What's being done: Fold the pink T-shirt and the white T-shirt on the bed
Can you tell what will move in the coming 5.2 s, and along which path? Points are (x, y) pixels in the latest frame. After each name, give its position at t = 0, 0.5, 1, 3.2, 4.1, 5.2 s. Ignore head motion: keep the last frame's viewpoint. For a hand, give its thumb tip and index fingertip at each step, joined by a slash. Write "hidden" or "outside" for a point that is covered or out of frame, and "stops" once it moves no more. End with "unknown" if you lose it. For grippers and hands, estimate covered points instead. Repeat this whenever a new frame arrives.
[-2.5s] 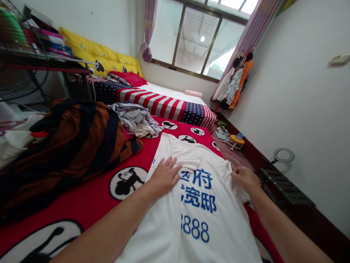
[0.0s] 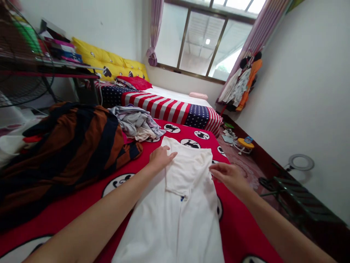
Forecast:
white T-shirt with blue print: (180, 201) (182, 197) (183, 196) (186, 173) (187, 207) (179, 198)
left hand: (175, 154)/(169, 150) (171, 156)/(170, 156) (168, 155)/(170, 145) (168, 161)/(168, 165) (144, 211)/(146, 212) (164, 164)/(161, 155)
right hand: (211, 171)/(209, 171) (211, 148)/(211, 151) (208, 151)/(209, 152) (204, 180)/(203, 175) (234, 249)/(245, 262) (168, 172)/(172, 170)

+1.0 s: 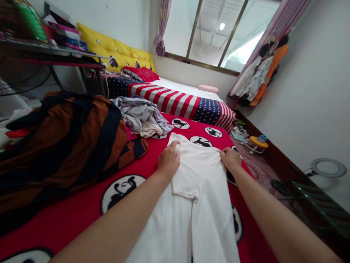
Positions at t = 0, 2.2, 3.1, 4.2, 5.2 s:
white T-shirt with blue print: (191, 201) (199, 179) (205, 232) (190, 210) (200, 228)
left hand: (176, 155)/(179, 144) (179, 165)/(177, 168) (148, 237)/(151, 230) (172, 166)/(169, 155) (190, 209)/(182, 197)
right hand: (221, 151)/(222, 152) (221, 189)/(218, 181) outside (178, 178)/(183, 175) (214, 155)/(213, 155)

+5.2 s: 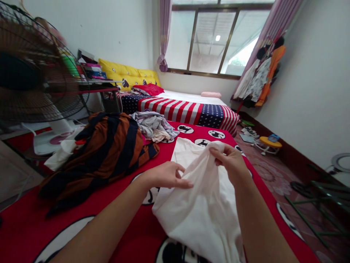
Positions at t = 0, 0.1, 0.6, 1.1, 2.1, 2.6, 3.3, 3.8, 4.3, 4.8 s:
white T-shirt with blue print: (202, 201) (202, 202) (199, 198) (194, 200) (193, 205) (196, 204) (194, 197) (192, 197) stops
left hand: (193, 186)/(188, 182) (182, 202)/(171, 200) (167, 216)/(159, 209) (162, 200)/(154, 200) (207, 187)/(215, 170) (216, 178)/(216, 177) (198, 132)/(194, 134) (219, 148)/(213, 142) (180, 158)/(171, 158) (178, 157)/(172, 151)
right hand: (209, 148)/(210, 149) (216, 143)/(217, 143) (217, 147)/(214, 143) (239, 173)/(247, 185) (216, 194)/(216, 192) (234, 163)/(230, 163) (227, 177)/(227, 190) (226, 206)/(237, 213) (214, 176)/(219, 160) (222, 177)/(219, 163)

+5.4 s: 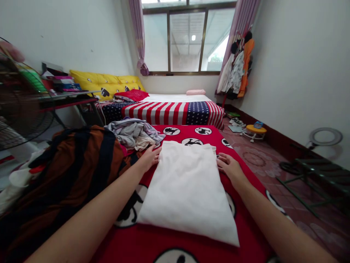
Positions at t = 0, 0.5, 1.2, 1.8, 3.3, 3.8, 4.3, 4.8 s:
white T-shirt with blue print: (188, 190) (187, 181) (187, 207) (187, 207) hidden hidden (204, 137) (205, 137)
left hand: (164, 146)/(159, 144) (155, 209)/(155, 183) (168, 233)/(177, 204) (176, 161)/(177, 152) (155, 156)/(159, 152) (156, 157)/(161, 154) (157, 157)/(162, 155) (157, 158)/(162, 156)
right hand: (215, 157)/(217, 152) (226, 227)/(215, 208) (214, 222)/(204, 203) (200, 162)/(204, 153) unknown

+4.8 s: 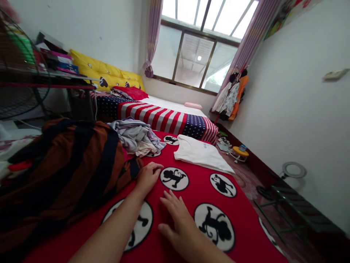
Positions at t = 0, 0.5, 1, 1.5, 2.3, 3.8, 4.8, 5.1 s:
brown and navy striped shirt: (74, 168) (74, 168) (74, 168) (67, 164) (144, 222) (161, 200) (185, 191) (184, 191)
left hand: (159, 169)/(164, 168) (158, 169)/(163, 168) (158, 187)/(163, 181) (109, 191)/(111, 183) (164, 193)/(168, 182) (129, 159)/(128, 152) (129, 163)/(131, 158) (133, 167)/(135, 161)
right hand: (162, 227)/(160, 199) (161, 226)/(157, 211) (165, 223)/(159, 218) (165, 227)/(159, 220) (221, 197)/(207, 185) (195, 215)/(194, 216) (206, 204)/(204, 204) (218, 195)/(215, 192)

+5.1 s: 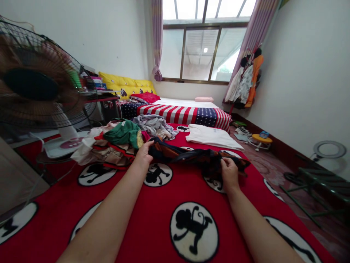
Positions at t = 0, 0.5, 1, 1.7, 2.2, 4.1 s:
brown and navy striped shirt: (194, 159) (197, 162) (195, 165) (200, 164) (174, 203) (212, 153)
left hand: (155, 142)/(156, 139) (165, 156)/(162, 147) (143, 150)/(143, 147) (162, 163)/(164, 161) (175, 164)/(176, 158) (172, 125)/(171, 116)
right hand: (221, 158)/(220, 158) (209, 165)/(211, 160) (245, 170)/(251, 161) (238, 164)/(239, 157) (188, 185)/(195, 153) (227, 153)/(230, 149)

